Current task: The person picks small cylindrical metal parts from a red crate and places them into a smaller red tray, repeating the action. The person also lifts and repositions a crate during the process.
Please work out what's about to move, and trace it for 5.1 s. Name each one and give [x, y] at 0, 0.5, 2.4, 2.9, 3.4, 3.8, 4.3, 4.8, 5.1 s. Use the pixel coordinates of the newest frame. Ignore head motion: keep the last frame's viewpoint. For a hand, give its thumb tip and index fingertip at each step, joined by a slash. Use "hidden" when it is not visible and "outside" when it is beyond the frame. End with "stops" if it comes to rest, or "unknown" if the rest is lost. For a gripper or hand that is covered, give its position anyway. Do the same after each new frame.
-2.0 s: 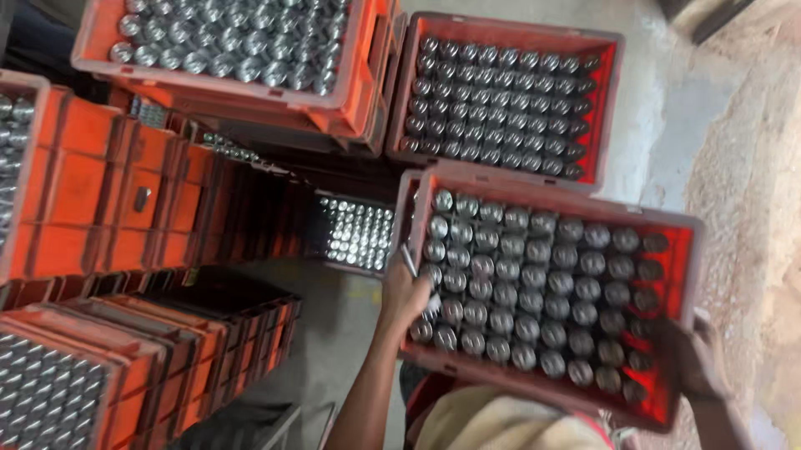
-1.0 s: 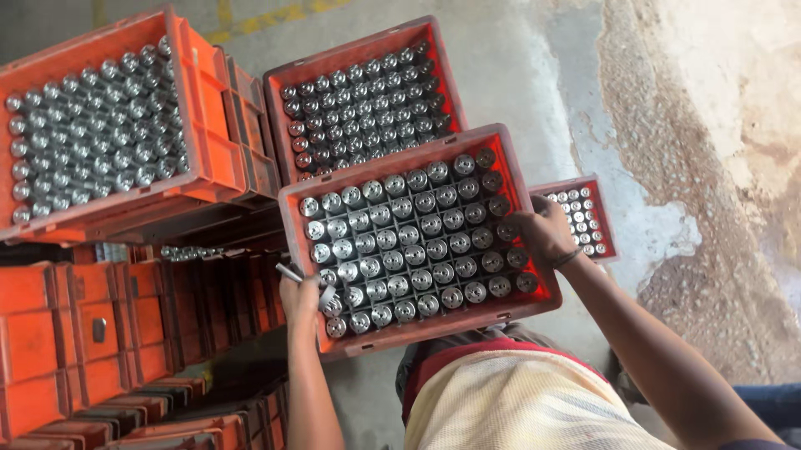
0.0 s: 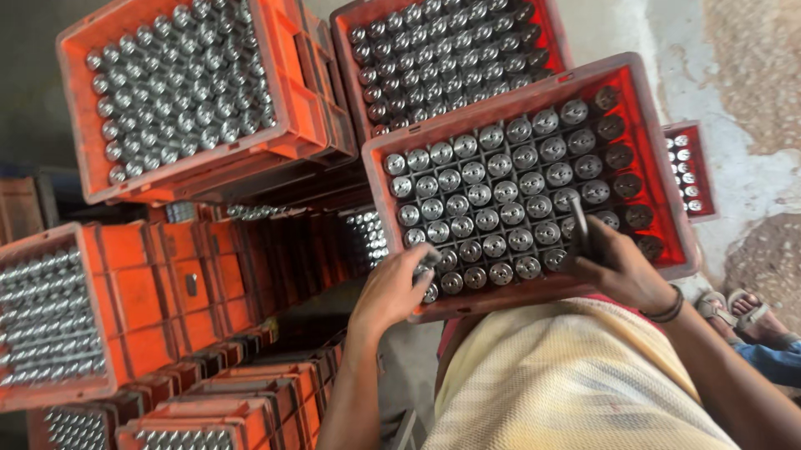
dark metal rod tool: [579, 225] [587, 244] hidden [670, 201] [588, 202] [577, 203] [724, 158] [639, 196] [634, 197]
shiny metal cylinder: [425, 265] [420, 291] [456, 309] [418, 269] hidden hidden hidden hidden hidden
shiny metal cylinder: hidden hidden hidden [445, 283] [506, 279] [523, 281] [454, 303] [440, 283] [446, 278]
left hand: [435, 273]/[434, 259] [420, 297]/[411, 293] [481, 315]/[464, 299] [456, 295]/[432, 282] [516, 284]/[511, 267] [544, 285]/[531, 265] [477, 313]/[461, 294] [449, 292]/[437, 279] [473, 292]/[446, 270]
right hand: [568, 262]/[569, 240] [569, 269]/[576, 247] [737, 149]/[717, 162] [635, 212]/[650, 201] [555, 220]/[570, 209] [541, 223]/[559, 213] [659, 168]/[675, 167] [607, 207]/[623, 195] [600, 209]/[617, 196]

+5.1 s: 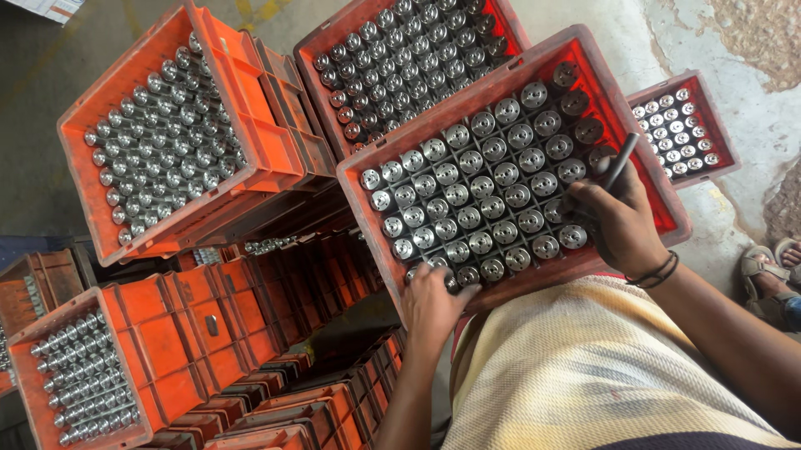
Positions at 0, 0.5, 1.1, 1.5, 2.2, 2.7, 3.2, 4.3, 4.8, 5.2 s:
dark metal rod tool: [616, 169] [613, 168] [568, 187] [562, 197] [636, 162] [620, 172] [575, 186] [667, 162] [605, 180] [688, 147]
shiny metal cylinder: [467, 276] [457, 280] [520, 266] [522, 271] [459, 282] hidden hidden hidden hidden hidden
shiny metal cylinder: hidden hidden hidden hidden [487, 269] [472, 267] [524, 255] hidden hidden hidden
shiny metal cylinder: hidden hidden hidden hidden hidden hidden hidden [493, 253] [556, 254] [507, 265]
left hand: [476, 292]/[446, 274] [471, 285]/[456, 271] [541, 263]/[517, 251] [531, 265]/[515, 256] [472, 286]/[460, 270] [480, 273]/[466, 253] [548, 257]/[537, 234] [519, 261]/[503, 245] [571, 248]/[568, 243] [517, 277]/[509, 256]
right hand: [583, 186]/[598, 171] [580, 184]/[596, 170] [534, 208]/[550, 191] [529, 221]/[542, 204] [600, 181]/[612, 163] [583, 188]/[599, 171] [542, 200]/[555, 189] [620, 179]/[640, 164] [573, 195]/[590, 182] [644, 159]/[666, 146]

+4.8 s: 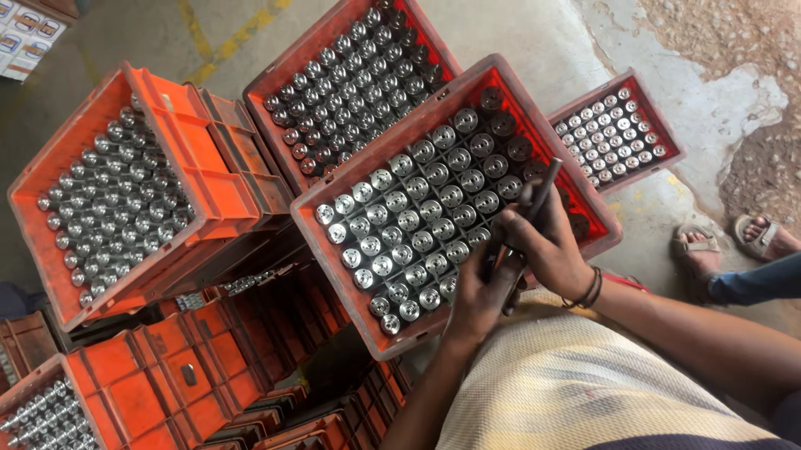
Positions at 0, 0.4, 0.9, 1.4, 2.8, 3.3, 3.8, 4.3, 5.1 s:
dark metal rod tool: [541, 194] [612, 154] [609, 167] [569, 180] [578, 178] [580, 187] [680, 153] [664, 158] [737, 134]
shiny metal cylinder: [507, 269] [469, 281] hidden hidden hidden hidden hidden hidden hidden
shiny metal cylinder: [495, 262] [495, 262] [484, 277] [514, 263] hidden hidden hidden hidden hidden
shiny metal cylinder: hidden hidden hidden hidden [523, 258] [520, 260] [508, 252] hidden hidden
left hand: [518, 262]/[518, 256] [479, 291]/[471, 272] [498, 288]/[491, 263] [530, 269]/[522, 258] [546, 260]/[532, 249] [548, 267]/[533, 251] [524, 259]/[519, 235] [543, 252]/[533, 230] [551, 262]/[534, 240]
right hand: [514, 211]/[528, 197] [576, 170]/[593, 155] [570, 182]/[588, 170] [544, 195]/[557, 180] [547, 200]/[559, 185] [561, 194]/[570, 181] [635, 167]/[654, 154] [620, 173]/[637, 161] [681, 137]/[704, 126]

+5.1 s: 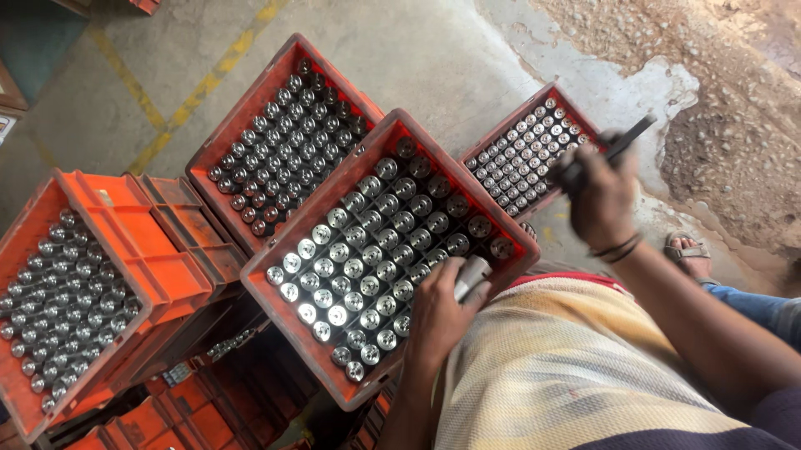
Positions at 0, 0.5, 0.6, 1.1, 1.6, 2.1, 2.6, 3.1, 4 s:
dark metal rod tool: [621, 144] [590, 165] [590, 166] [537, 192] [617, 154] [613, 165] [586, 167] [536, 193] [578, 169]
shiny metal cylinder: [501, 247] [502, 249] [501, 250] [497, 264] [496, 282] [501, 248] stops
shiny metal cylinder: hidden hidden hidden hidden hidden hidden [465, 254] [501, 260] hidden
left hand: [491, 284]/[475, 264] [495, 248]/[495, 235] [493, 250]/[492, 235] [509, 263]/[506, 255] [513, 282]/[498, 274] [477, 248]/[471, 227] [482, 259]/[475, 239] [516, 262]/[505, 253] [465, 246]/[444, 237]
right hand: [577, 153]/[595, 140] [561, 178]/[573, 162] [560, 179]/[572, 163] [506, 214]/[518, 198] [581, 160]/[599, 146] [583, 170]/[593, 155] [553, 178]/[569, 162] [504, 213]/[517, 193] [547, 187]/[562, 170]

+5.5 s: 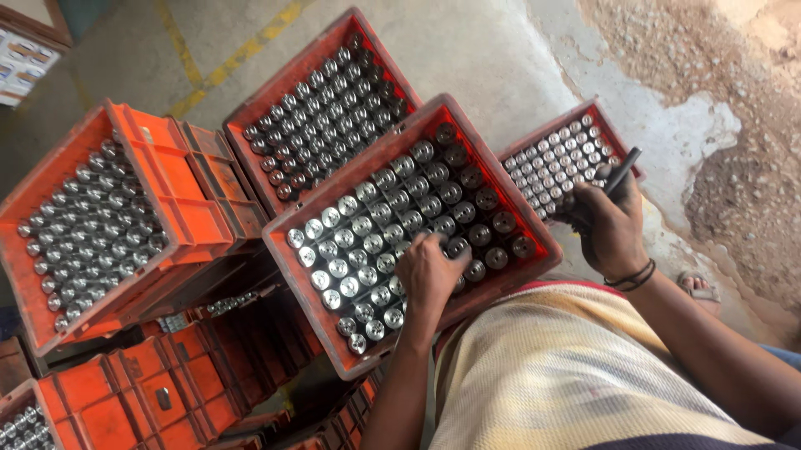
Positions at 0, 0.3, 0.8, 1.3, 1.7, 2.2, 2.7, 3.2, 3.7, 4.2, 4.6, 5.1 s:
dark metal rod tool: [617, 175] [608, 179] [528, 198] [594, 161] [573, 188] [581, 184] [578, 187] [531, 195] [557, 175] [555, 189] [559, 190] [519, 198]
shiny metal cylinder: hidden [452, 252] [489, 264] [442, 272] [450, 267] [439, 285] hidden hidden hidden hidden hidden hidden
shiny metal cylinder: hidden hidden hidden hidden hidden hidden [410, 266] [487, 278] [473, 291] [432, 277] hidden hidden
shiny metal cylinder: hidden hidden hidden hidden hidden hidden hidden hidden hidden hidden [423, 272] [458, 283]
left hand: [469, 255]/[444, 245] [466, 257]/[441, 248] [513, 268]/[499, 246] [460, 281]/[442, 261] [461, 280]/[443, 258] [457, 280]/[438, 263] [439, 271]/[428, 259] [507, 281]/[496, 271] [484, 287]/[479, 279] [445, 288]/[415, 268] [444, 281]/[412, 271] [470, 282]/[467, 269]
right hand: [582, 187]/[596, 176] [574, 190]/[590, 180] [500, 212]/[514, 200] [555, 174]/[570, 163] [543, 200]/[556, 189] [558, 205]/[560, 196] [549, 203]/[559, 189] [503, 215]/[515, 198] [518, 191]/[532, 174] [527, 205]/[539, 190] [530, 206]/[542, 192] [492, 216]/[505, 202]

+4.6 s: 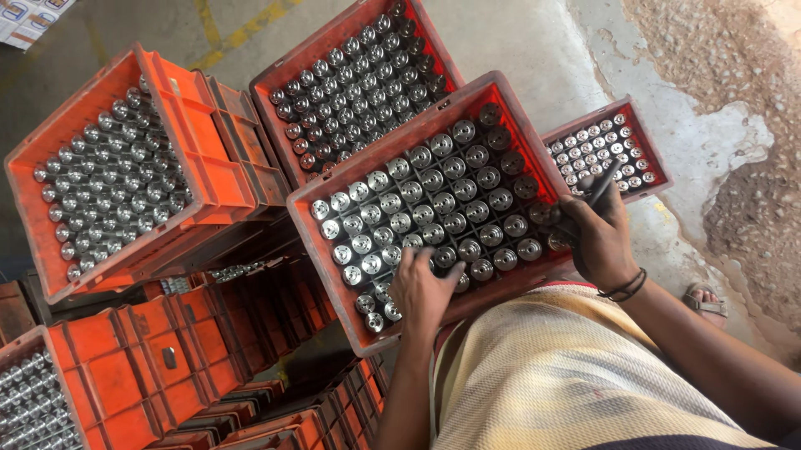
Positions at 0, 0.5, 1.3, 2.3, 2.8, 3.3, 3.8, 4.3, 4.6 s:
dark metal rod tool: [599, 186] [559, 190] [630, 162] [524, 194] [523, 195] [549, 195] [543, 200] [534, 187] [514, 204]
shiny metal cylinder: [443, 257] [485, 271] hidden hidden hidden hidden hidden hidden hidden
shiny metal cylinder: hidden hidden hidden hidden hidden hidden hidden [450, 273] [477, 272]
left hand: [464, 268]/[431, 255] [499, 271]/[495, 258] [445, 281]/[421, 261] [492, 279]/[474, 262] [488, 287]/[478, 267] unknown
right hand: [566, 200]/[581, 186] [529, 206]/[544, 193] [594, 174]/[612, 162] [495, 210]/[509, 198] [497, 209]/[506, 195] [513, 190]/[529, 167] [509, 200]/[527, 174] [504, 206]/[513, 195] [483, 225]/[495, 207]

